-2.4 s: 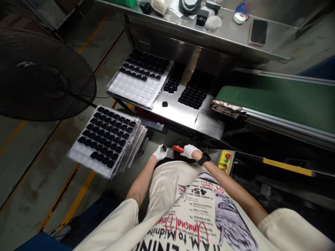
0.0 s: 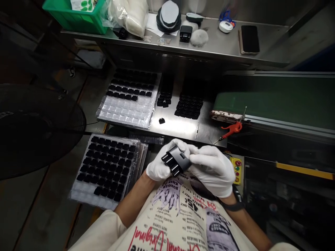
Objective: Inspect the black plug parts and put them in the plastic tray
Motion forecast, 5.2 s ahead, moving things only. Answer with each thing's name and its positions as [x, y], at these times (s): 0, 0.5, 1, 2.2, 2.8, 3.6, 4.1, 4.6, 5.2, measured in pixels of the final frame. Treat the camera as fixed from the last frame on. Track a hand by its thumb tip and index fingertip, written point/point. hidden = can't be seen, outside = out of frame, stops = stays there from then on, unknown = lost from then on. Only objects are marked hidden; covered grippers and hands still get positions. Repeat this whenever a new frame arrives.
black plug part: [176, 160] [182, 157] [191, 142] [195, 133] [198, 135] [200, 139] hidden hidden hidden
left hand: [170, 171]/[177, 152] [174, 164]/[188, 152] [180, 138]/[186, 132] [197, 137]/[183, 146] [196, 137]/[188, 151] [197, 140]/[188, 161] unknown
right hand: [188, 160]/[188, 157] [190, 163]/[188, 159] [197, 143]/[196, 147] [211, 141]/[209, 156] [201, 143]/[203, 152] [200, 150]/[202, 158] [185, 150]/[188, 152] [188, 161]/[191, 164] [225, 141]/[234, 145]

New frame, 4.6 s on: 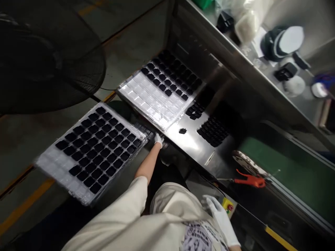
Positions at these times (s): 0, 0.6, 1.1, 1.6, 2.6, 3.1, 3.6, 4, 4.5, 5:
black plug part: [183, 131] [183, 131] [189, 127] [219, 138] [317, 249] outside [302, 230] [293, 228] [296, 233] [287, 231]
left hand: [163, 131]/[162, 133] [186, 131]/[180, 127] [193, 125]/[188, 128] [222, 143]/[220, 143] outside/[309, 221] [306, 248]/outside [299, 244]/[278, 222] [286, 231]/[273, 223] [284, 227]/[288, 238] [282, 241]/[269, 228]
right hand: [207, 199]/[205, 201] [241, 189]/[243, 193] [249, 181]/[243, 180] [254, 215]/[246, 209] outside/[281, 218] outside/[304, 229] outside/[305, 234] outside/[289, 219] [323, 249]/[276, 215] outside/[281, 227]

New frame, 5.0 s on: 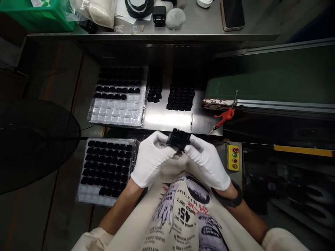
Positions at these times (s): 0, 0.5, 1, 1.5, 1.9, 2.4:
left hand: [180, 148]/[170, 145] [183, 144]/[181, 149] [183, 155]/[172, 151] [182, 155]/[172, 153] [182, 153]/[171, 151] [174, 148]/[165, 148]
right hand: [183, 145]/[176, 139] [187, 141]/[168, 138] [182, 146]/[170, 136] [177, 148]/[169, 137] [173, 148]/[166, 137] [164, 139]/[157, 136]

